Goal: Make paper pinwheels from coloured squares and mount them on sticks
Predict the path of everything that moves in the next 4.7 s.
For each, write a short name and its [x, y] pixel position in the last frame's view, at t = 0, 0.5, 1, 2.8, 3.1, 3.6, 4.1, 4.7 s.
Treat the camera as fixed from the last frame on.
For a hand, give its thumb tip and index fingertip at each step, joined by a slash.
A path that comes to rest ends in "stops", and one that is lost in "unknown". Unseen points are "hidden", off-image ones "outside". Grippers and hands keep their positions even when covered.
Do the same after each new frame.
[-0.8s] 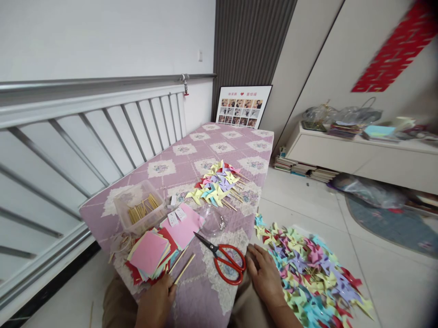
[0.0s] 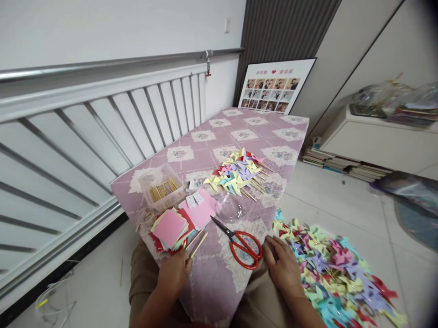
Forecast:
small bunch of wooden sticks: [197, 244] [200, 246] [201, 245] [186, 248] stops
left hand: [189, 258]/[186, 263] [193, 257]/[190, 246] [195, 253]/[192, 244] [161, 245]/[164, 248] [164, 239]/[166, 232] [173, 238]/[169, 224] [172, 235]/[172, 225] [170, 232]/[172, 225]
right hand: [266, 247]/[267, 238] [265, 246]/[266, 238] [265, 246]/[266, 238] [211, 264]/[204, 258] [207, 265]/[201, 259] stops

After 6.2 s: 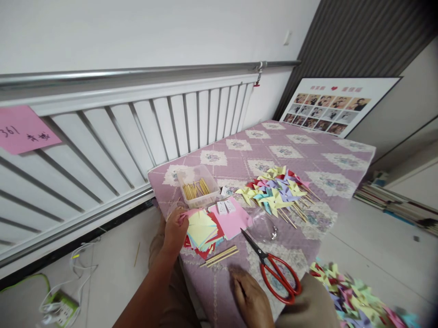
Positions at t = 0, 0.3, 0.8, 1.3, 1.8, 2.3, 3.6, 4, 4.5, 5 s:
pink paper square with slits: [188, 215] [188, 216] [180, 220] [216, 253] [241, 255] [247, 251] [240, 252] [219, 244] [213, 240] [221, 235]
red-handled scissors: [269, 263] [269, 263] [269, 263] [269, 263] [269, 263] [269, 263] [269, 263] [269, 263] [268, 263] [274, 271]
left hand: [185, 216]/[188, 214] [186, 218]/[190, 215] [178, 221]/[182, 219] [205, 250]/[209, 247] [220, 250]/[218, 233] [236, 259]/[238, 246] [231, 251]/[234, 249] [211, 241]/[209, 233] [203, 239]/[201, 230] [210, 231]/[209, 220]
right hand: [236, 281]/[231, 275] [229, 271]/[223, 261] [190, 245]/[192, 226] [240, 242]/[218, 243] [253, 261]/[248, 257] [257, 256]/[254, 254] [242, 263]/[243, 270] [244, 270]/[242, 267] [272, 276]/[265, 266] [277, 281]/[277, 283]

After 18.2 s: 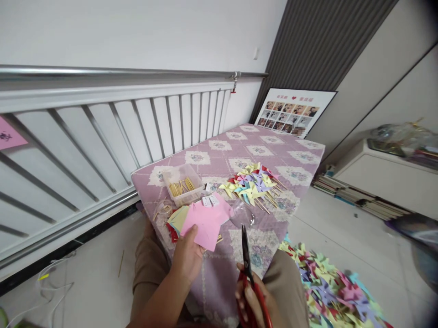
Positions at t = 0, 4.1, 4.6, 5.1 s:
pink paper square with slits: [203, 224] [226, 252] stops
red-handled scissors: [249, 276] [247, 315] [248, 317] [244, 312]
left hand: [199, 224]/[195, 214] [222, 246]/[221, 245] unknown
right hand: [244, 282]/[237, 264] outside/[234, 300] [249, 327]/[233, 301] [239, 321]/[228, 302]

